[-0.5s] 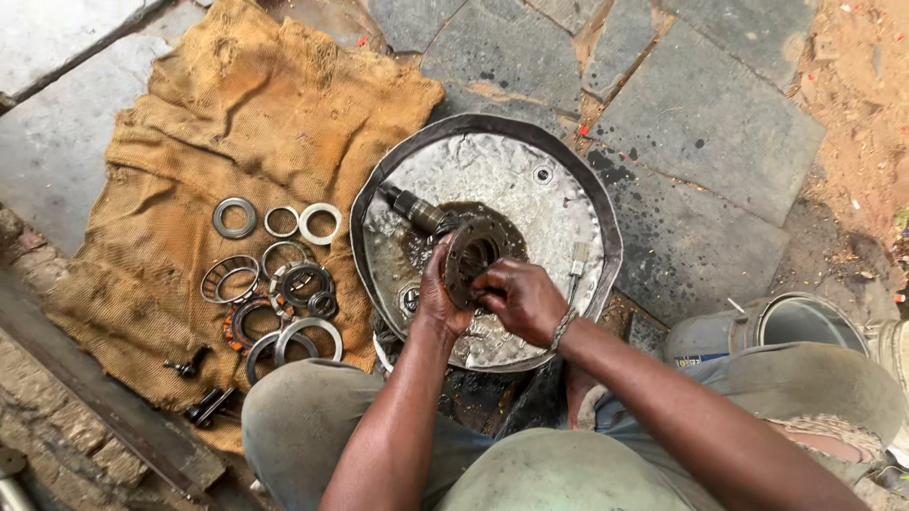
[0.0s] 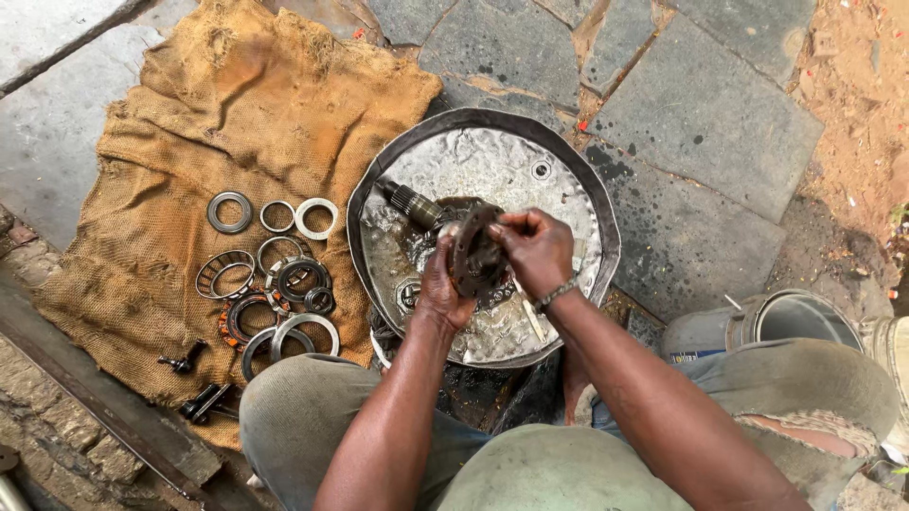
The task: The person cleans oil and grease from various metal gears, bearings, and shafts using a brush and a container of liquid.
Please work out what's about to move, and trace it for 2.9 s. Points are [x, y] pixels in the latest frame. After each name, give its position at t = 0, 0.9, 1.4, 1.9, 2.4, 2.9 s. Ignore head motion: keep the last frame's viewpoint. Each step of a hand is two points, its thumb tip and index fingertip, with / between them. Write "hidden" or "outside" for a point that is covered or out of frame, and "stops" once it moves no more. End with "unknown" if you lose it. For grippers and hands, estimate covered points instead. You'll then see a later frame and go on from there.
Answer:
small dark oily rag: [491, 255] [504, 250] [492, 246] [473, 287] [498, 260] [477, 288]
left hand: [445, 234]/[473, 227] [442, 240]/[467, 232] [429, 234]/[452, 225] [431, 235]/[457, 232] [430, 234]/[455, 225] [444, 239]/[462, 238]
right hand: [493, 231]/[497, 226] [504, 249]/[509, 252] [495, 246]/[494, 230] [474, 273]/[461, 277] [499, 281]/[490, 252] [485, 292]/[470, 274]

